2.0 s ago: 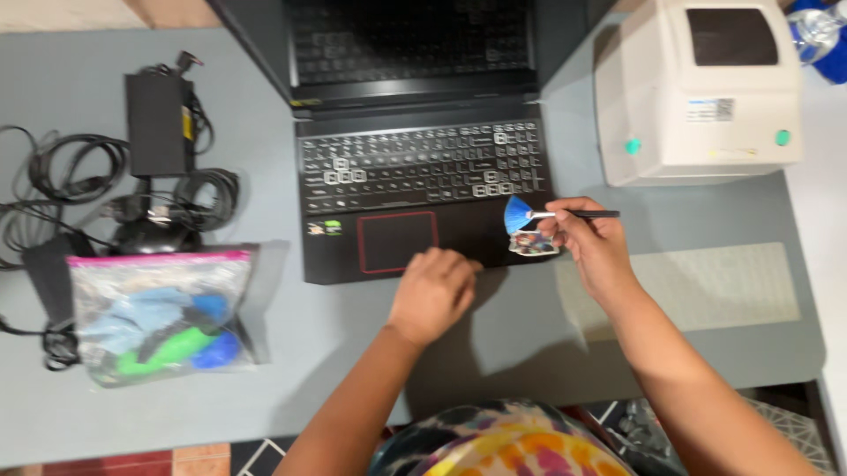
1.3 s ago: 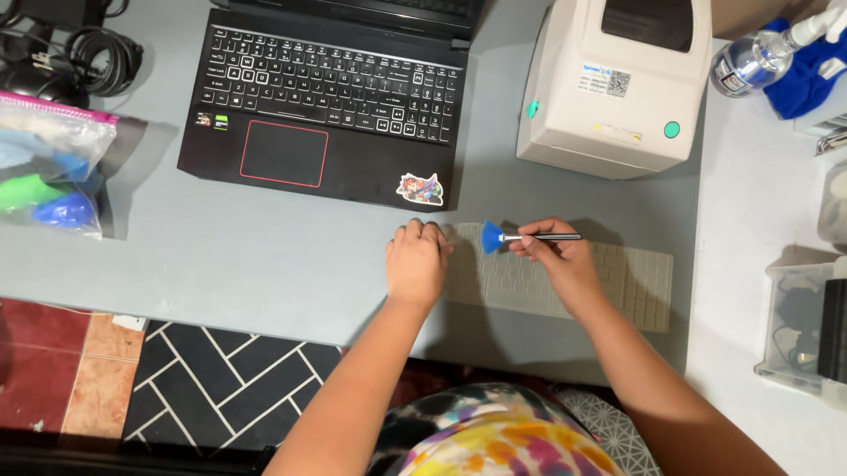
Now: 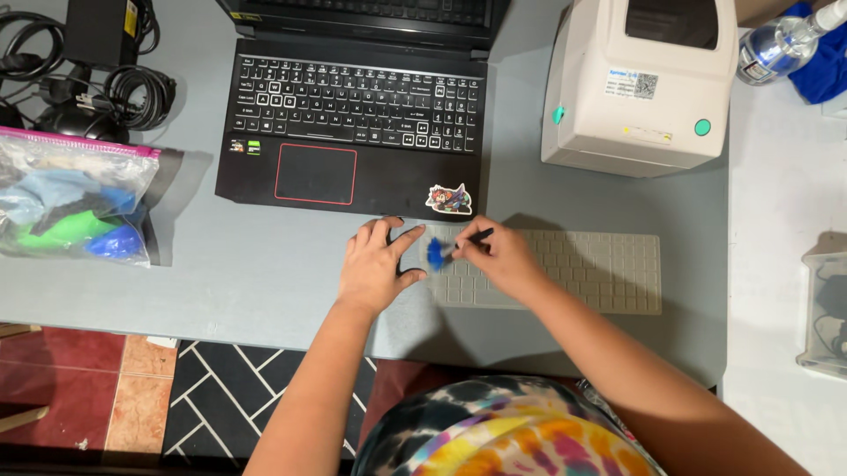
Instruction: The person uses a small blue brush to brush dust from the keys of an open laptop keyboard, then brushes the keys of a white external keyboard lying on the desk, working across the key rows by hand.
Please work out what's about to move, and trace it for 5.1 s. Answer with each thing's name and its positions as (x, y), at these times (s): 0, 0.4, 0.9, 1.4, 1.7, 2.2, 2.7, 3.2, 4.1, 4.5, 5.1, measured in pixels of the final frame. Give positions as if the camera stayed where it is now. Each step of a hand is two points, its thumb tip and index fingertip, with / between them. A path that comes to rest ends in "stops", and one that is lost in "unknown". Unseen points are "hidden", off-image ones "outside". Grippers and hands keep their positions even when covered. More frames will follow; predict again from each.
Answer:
small blue-bristled brush with black handle: (459, 246) (455, 243) (454, 250) (472, 259) (462, 271) (455, 284) (464, 298) (479, 254) (463, 249) (464, 243) (473, 260)
left hand: (421, 279)/(421, 229) (424, 282)/(421, 231) (423, 283)/(421, 231) (423, 294)/(424, 235) (425, 297)/(424, 233) (426, 302)/(422, 232) (429, 305)/(422, 232) (437, 297)/(424, 232) stops
right hand: (462, 241)/(461, 239) (456, 245)/(458, 241) (457, 252)/(457, 252) (472, 250)/(470, 251) (466, 265)/(465, 266) (453, 289)/(452, 283) (459, 291)/(461, 287) (479, 264)/(476, 264) (468, 239)/(467, 241) (466, 240)/(463, 242) (478, 251)/(475, 254)

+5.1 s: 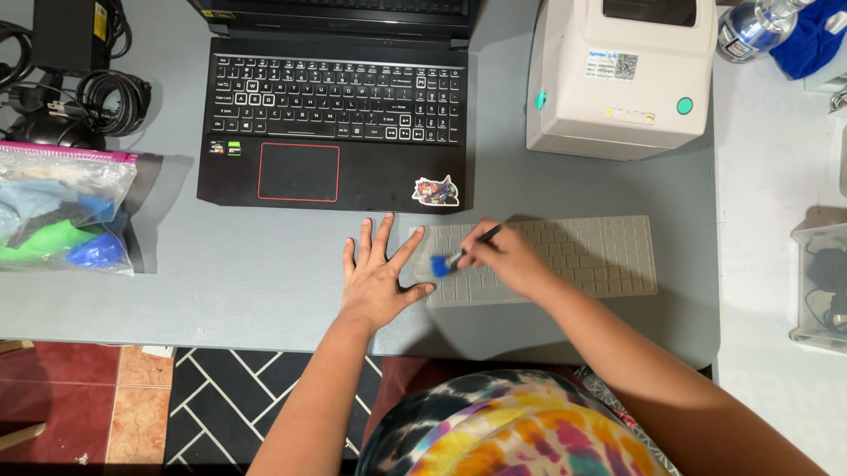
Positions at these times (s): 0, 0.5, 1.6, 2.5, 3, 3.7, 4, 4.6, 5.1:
small blue-bristled brush with black handle: (466, 250) (479, 241) (483, 258) (466, 283) (477, 265) (469, 280) (480, 260) (492, 268) (478, 252)
left hand: (433, 294)/(422, 231) (432, 299)/(422, 230) (428, 309)/(423, 242) (425, 310)/(419, 235) (427, 308)/(422, 240) (430, 301)/(428, 241) (437, 297)/(427, 241) (442, 301)/(427, 238) (443, 302)/(427, 234)
right hand: (470, 241)/(468, 244) (484, 244)/(480, 246) (486, 256)/(481, 259) (469, 275)/(469, 275) (480, 269)/(478, 272) (474, 276)/(474, 278) (486, 264)/(484, 263) (495, 273)/(492, 274) (483, 253)/(482, 252)

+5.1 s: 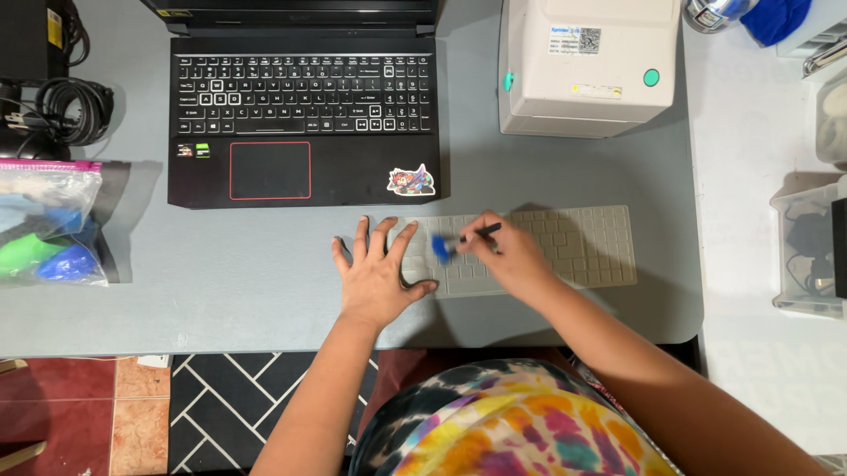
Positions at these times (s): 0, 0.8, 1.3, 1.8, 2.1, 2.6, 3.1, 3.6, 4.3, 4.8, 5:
small blue-bristled brush with black handle: (466, 239) (434, 227) (463, 211) (463, 226) (458, 237) (465, 268) (484, 247) (486, 276) (484, 273) (499, 249) (501, 280)
right hand: (471, 241)/(469, 240) (436, 236)/(434, 230) (465, 218)/(462, 216) (468, 224)/(466, 226) (464, 229)/(462, 232) (466, 257)/(467, 259) (486, 251)/(483, 254) (489, 265)/(486, 269) (488, 273)/(491, 268) (507, 252)/(505, 253) (497, 262)/(497, 267)

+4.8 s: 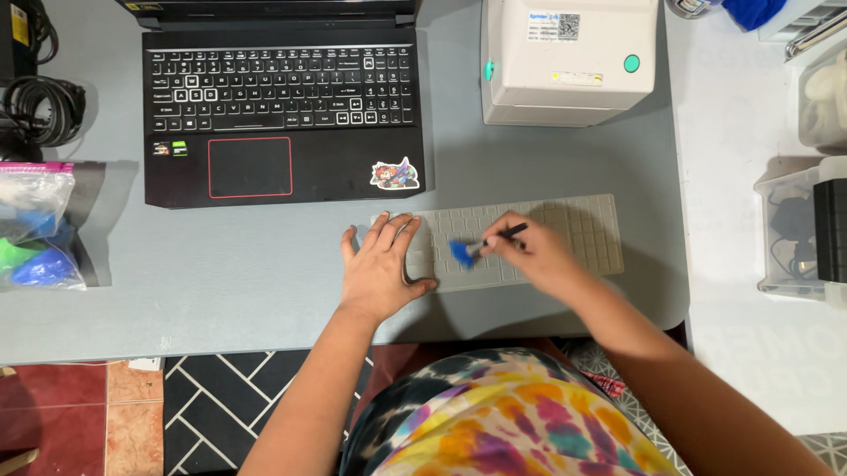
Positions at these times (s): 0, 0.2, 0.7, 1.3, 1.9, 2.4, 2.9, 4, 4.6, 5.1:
small blue-bristled brush with black handle: (488, 242) (492, 273) (466, 264) (470, 212) (482, 254) (489, 243) (467, 230) (486, 250) (494, 234) (505, 253)
left hand: (433, 290)/(415, 220) (432, 290)/(415, 220) (431, 293)/(417, 219) (434, 291)/(427, 226) (445, 284)/(433, 227) (442, 287)/(436, 226) (427, 267)/(416, 218) (444, 280)/(430, 220) (439, 279)/(453, 259) (435, 281)/(454, 270)
right hand: (497, 245)/(495, 246) (487, 256)/(488, 260) (463, 242)/(465, 246) (473, 214)/(473, 215) (479, 240)/(480, 242) (490, 225)/(486, 231) (469, 218)/(466, 221) (487, 237)/(485, 240) (501, 238)/(497, 238) (511, 242)/(508, 244)

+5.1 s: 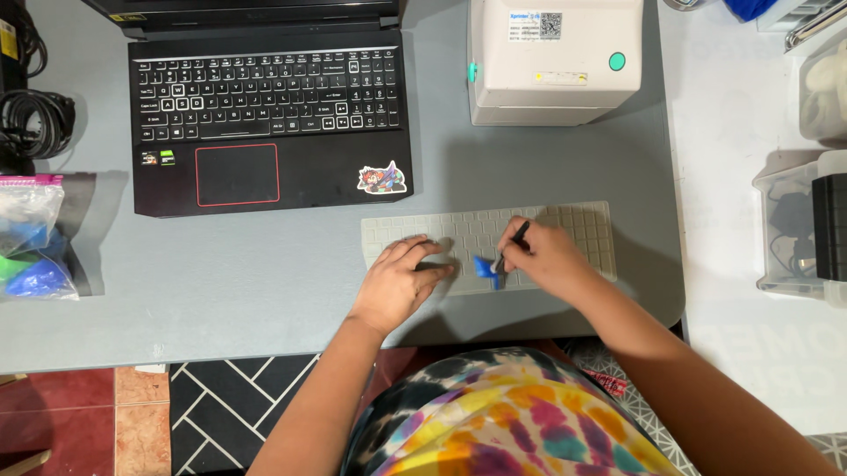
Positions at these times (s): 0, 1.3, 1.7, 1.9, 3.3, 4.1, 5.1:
small blue-bristled brush with black handle: (503, 254) (479, 225) (534, 202) (489, 222) (511, 261) (519, 239) (521, 262)
left hand: (432, 284)/(451, 272) (436, 282)/(446, 268) (441, 280)/(443, 260) (442, 281)/(448, 257) (448, 284)/(473, 259) (439, 283)/(474, 278) (437, 287)/(477, 279)
right hand: (508, 243)/(505, 244) (481, 230)/(480, 220) (524, 205)/(527, 198) (501, 228)/(499, 216) (519, 245)/(514, 251) (525, 238)/(518, 242) (525, 247)/(520, 253)

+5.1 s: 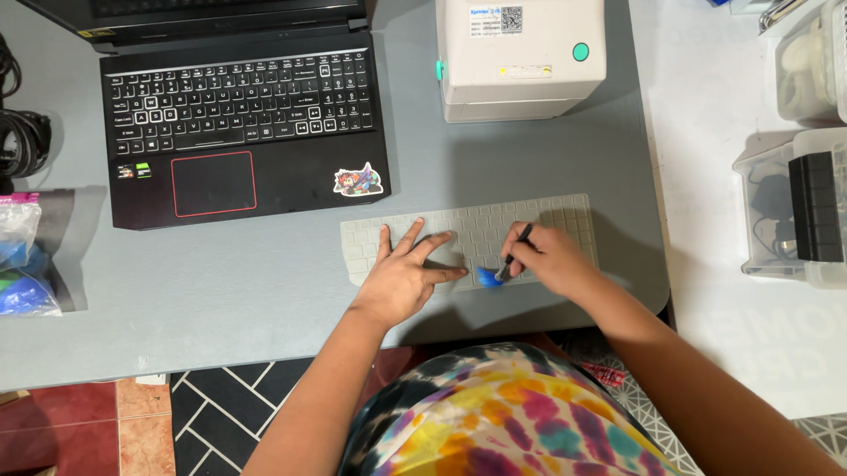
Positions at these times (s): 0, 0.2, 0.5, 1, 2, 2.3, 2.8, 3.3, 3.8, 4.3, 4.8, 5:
small blue-bristled brush with black handle: (508, 258) (506, 229) (504, 233) (513, 213) (488, 215) (522, 203) (509, 236) (500, 230) (505, 258) (518, 248) (521, 230) (527, 262)
left hand: (425, 287)/(463, 277) (425, 285)/(463, 276) (436, 282)/(454, 270) (437, 275)/(443, 245) (439, 277)/(442, 241) (439, 277)/(443, 241) (437, 277)/(447, 240) (439, 277)/(450, 242) (438, 276)/(450, 242) (444, 284)/(458, 248) stops
right hand: (512, 242)/(508, 248) (515, 232)/(509, 235) (506, 232)/(502, 234) (505, 224)/(506, 213) (494, 220)/(496, 210) (510, 205)/(516, 200) (508, 226)/(506, 228) (506, 237)/(503, 237) (508, 247)/(506, 251) (517, 239)/(515, 245) (525, 235)/(522, 239) (527, 244)/(527, 251)

